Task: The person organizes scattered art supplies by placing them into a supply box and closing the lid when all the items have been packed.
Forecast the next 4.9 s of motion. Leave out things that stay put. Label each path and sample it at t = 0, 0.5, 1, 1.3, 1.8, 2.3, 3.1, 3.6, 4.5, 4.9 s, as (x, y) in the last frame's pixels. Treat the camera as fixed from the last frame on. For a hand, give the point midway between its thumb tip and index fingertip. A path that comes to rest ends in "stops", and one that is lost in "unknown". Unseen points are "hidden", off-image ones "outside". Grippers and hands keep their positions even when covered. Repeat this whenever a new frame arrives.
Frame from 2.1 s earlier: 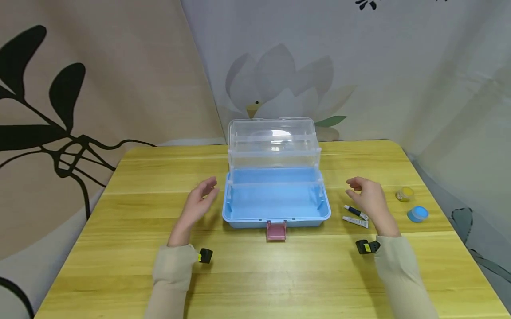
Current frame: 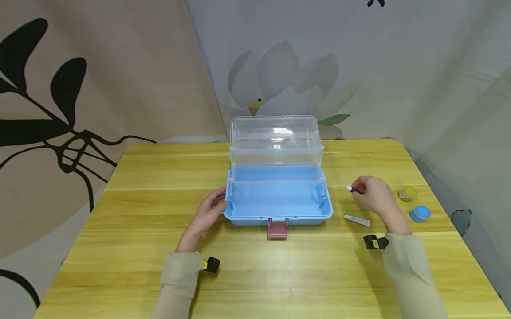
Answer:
black paint tube: (357, 191) (335, 175) (292, 170) (273, 170) (259, 173) (258, 176) stops
right hand: (348, 192) (326, 177) (284, 172) (265, 172) (251, 174) (251, 176) (264, 172) (295, 172) (339, 198) (343, 215)

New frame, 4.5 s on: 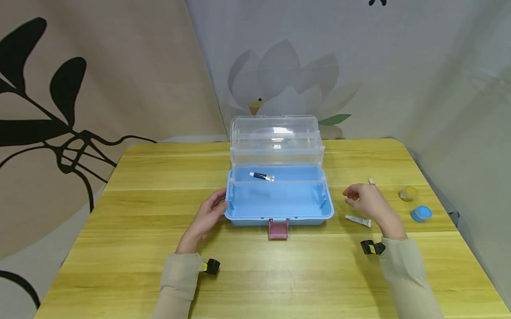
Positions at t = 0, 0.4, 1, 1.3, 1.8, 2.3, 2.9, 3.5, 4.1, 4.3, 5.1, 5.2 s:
white paint tube: (359, 221) (355, 219) (354, 218) (354, 208) (339, 184) (310, 171) (293, 172) stops
right hand: (340, 198) (344, 216) (347, 218) (347, 207) (332, 185) (302, 173) (284, 172) (285, 173) (314, 171) (327, 173) (367, 195) (370, 200)

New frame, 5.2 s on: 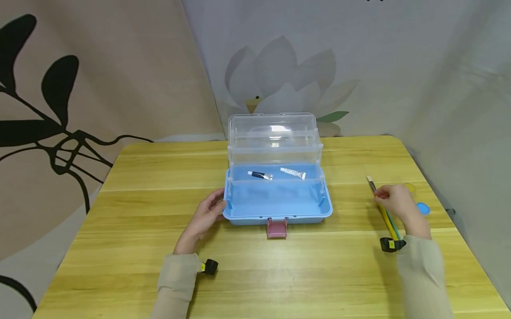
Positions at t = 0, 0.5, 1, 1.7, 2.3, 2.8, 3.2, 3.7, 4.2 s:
yellow paintbrush: (386, 217) (386, 216) (381, 216) (381, 214) (377, 199) (368, 164) (347, 141) (306, 132) (282, 136)
right hand: (368, 197) (375, 205) (376, 206) (377, 208) (371, 199) (363, 166) (340, 143) (300, 137) (278, 139)

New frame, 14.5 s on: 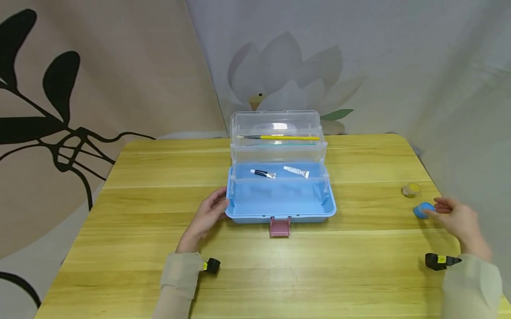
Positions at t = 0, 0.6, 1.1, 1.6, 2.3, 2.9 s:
blue paint jar: (423, 211) (424, 210) (422, 205) (404, 182) (358, 143) (312, 120)
right hand: (423, 204) (421, 212) (417, 207) (398, 185) (352, 146) (308, 124)

